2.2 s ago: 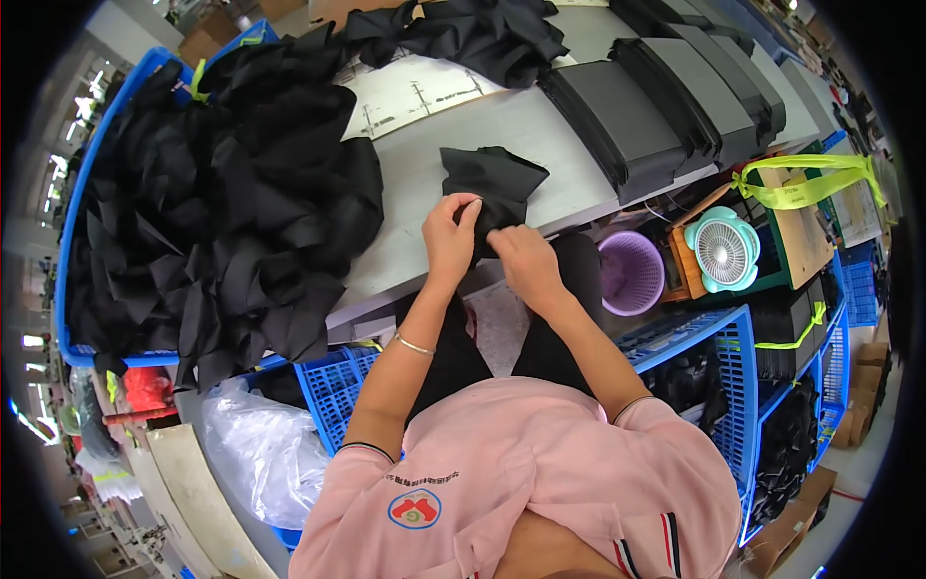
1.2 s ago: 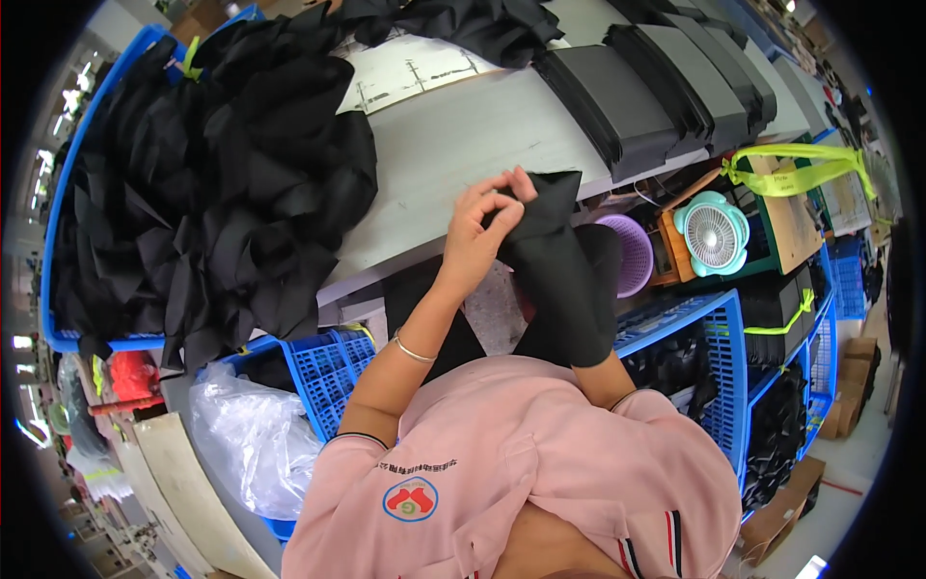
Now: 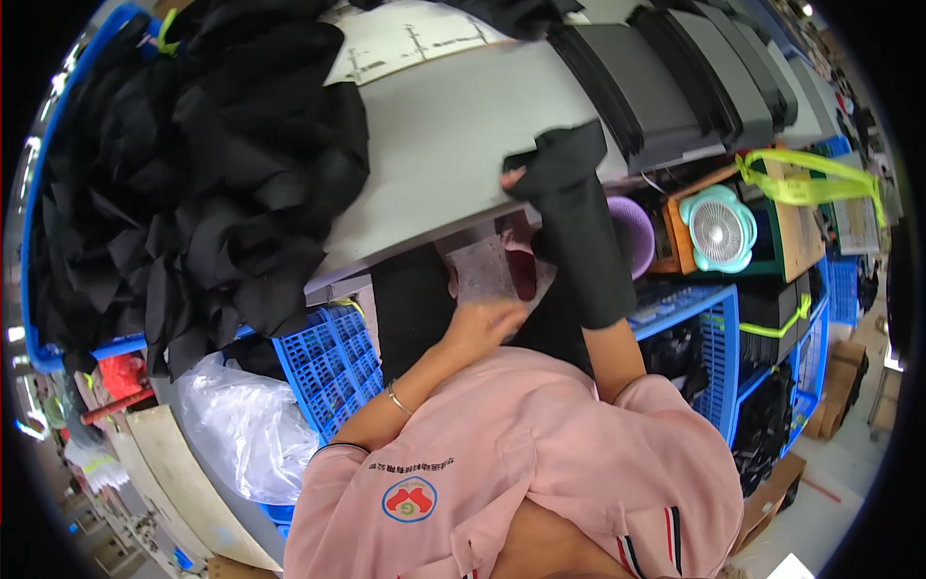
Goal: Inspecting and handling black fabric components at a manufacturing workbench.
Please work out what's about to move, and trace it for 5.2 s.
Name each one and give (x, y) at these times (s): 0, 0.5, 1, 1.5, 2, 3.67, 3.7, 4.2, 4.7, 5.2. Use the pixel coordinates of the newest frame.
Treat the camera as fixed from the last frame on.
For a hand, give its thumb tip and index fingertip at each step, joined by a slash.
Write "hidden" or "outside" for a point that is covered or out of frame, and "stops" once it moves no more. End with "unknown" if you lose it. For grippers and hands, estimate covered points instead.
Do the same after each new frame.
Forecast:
black fabric sleeve with loop: (576, 224) (569, 175) (451, 208) (524, 238) (532, 310) (554, 231) (561, 225) (586, 217) (556, 231) (490, 228)
left hand: (526, 320)/(522, 310) (540, 260)/(543, 237) (422, 119)/(427, 119) (512, 193)/(508, 196) (476, 252)/(503, 259) (542, 197)/(567, 186) (548, 194)/(572, 184) (581, 185)/(596, 180) (546, 199)/(561, 193) (458, 209)/(479, 205)
right hand: (528, 188)/(525, 171) (532, 148)/(541, 128) (482, 295)/(474, 271) (539, 210)/(577, 168) (534, 243)/(513, 249) (638, 207)/(635, 183) (633, 216)/(642, 187) (652, 216)/(645, 224) (612, 217)/(643, 203) (592, 274)/(599, 263)

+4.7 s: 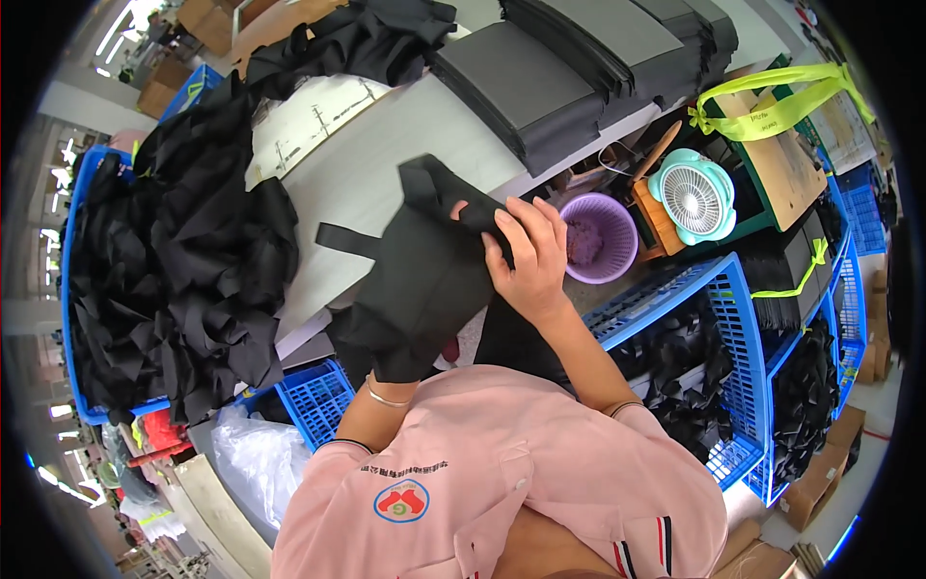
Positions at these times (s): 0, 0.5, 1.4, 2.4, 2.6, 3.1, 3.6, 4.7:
black fabric sleeve with loop: (424, 268) (358, 283) (360, 193) (356, 181) (360, 173) (352, 175) stops
dark gray stiffener sheet: (514, 72) (514, 72) (514, 72) (514, 72) (514, 72) (514, 72) (499, 101) (434, 265)
left hand: (417, 239)/(440, 226) (347, 269)/(368, 260) (337, 241)/(345, 225) (339, 218)/(327, 201) (366, 216)/(353, 207) (340, 229)/(311, 211) (431, 250)/(463, 234) (383, 269)/(372, 249)
right hand: (495, 234)/(505, 212) (466, 300)/(476, 287) (376, 241)/(379, 221) (443, 187)/(450, 158) (433, 195)/(443, 173) (483, 126)/(506, 91) (503, 161)/(517, 166) (467, 308)/(474, 273)

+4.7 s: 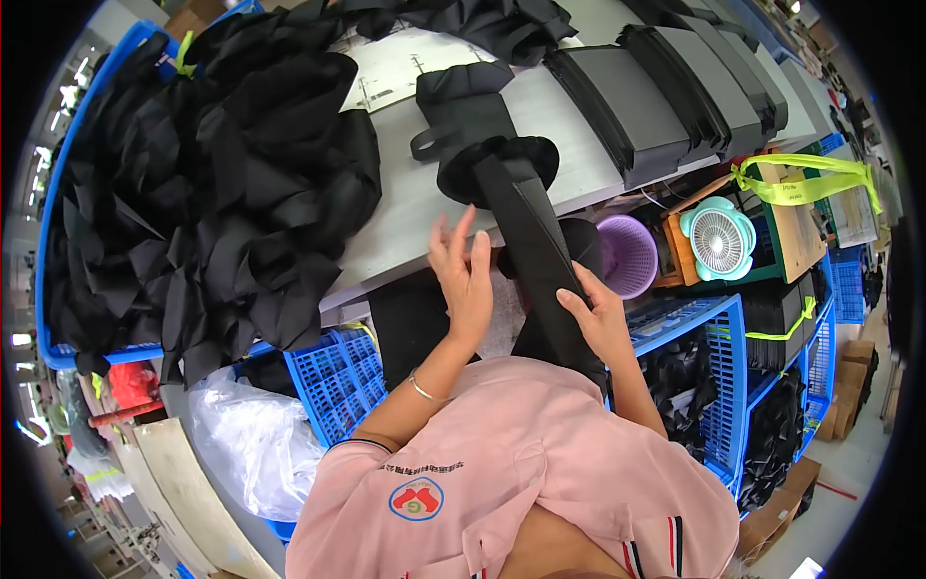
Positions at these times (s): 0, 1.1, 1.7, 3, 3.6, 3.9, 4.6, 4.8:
black fabric sleeve with loop: (477, 130) (539, 166) (534, 169) (499, 173) (501, 204) (488, 236) (510, 280) (521, 281)
dark gray stiffener sheet: (535, 246) hidden hidden hidden hidden hidden (524, 224) (526, 223)
left hand: (491, 237)/(476, 214) (544, 253)/(516, 192) (524, 249)/(523, 199) (507, 267)/(516, 264) (453, 260)/(456, 246) (481, 264)/(480, 242) (471, 269)/(487, 254) (474, 270)/(492, 257)
right hand: (560, 294)/(567, 262) (562, 183)/(541, 172) (554, 194)/(531, 184) (474, 251)/(473, 220) (491, 290)/(492, 278) (552, 297)/(552, 284) (552, 264)/(546, 255) (551, 265)/(547, 255)

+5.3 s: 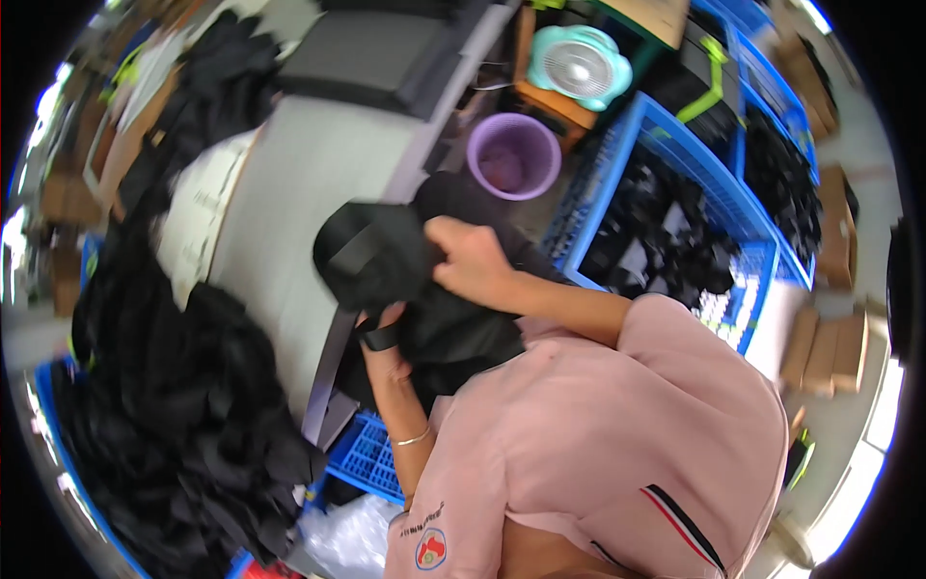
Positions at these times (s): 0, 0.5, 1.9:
left hand: (396, 287)/(391, 260) (382, 288)/(379, 259) (393, 316)/(398, 296)
right hand: (428, 260)/(432, 242) (428, 265)/(440, 221) (328, 151)/(311, 143)

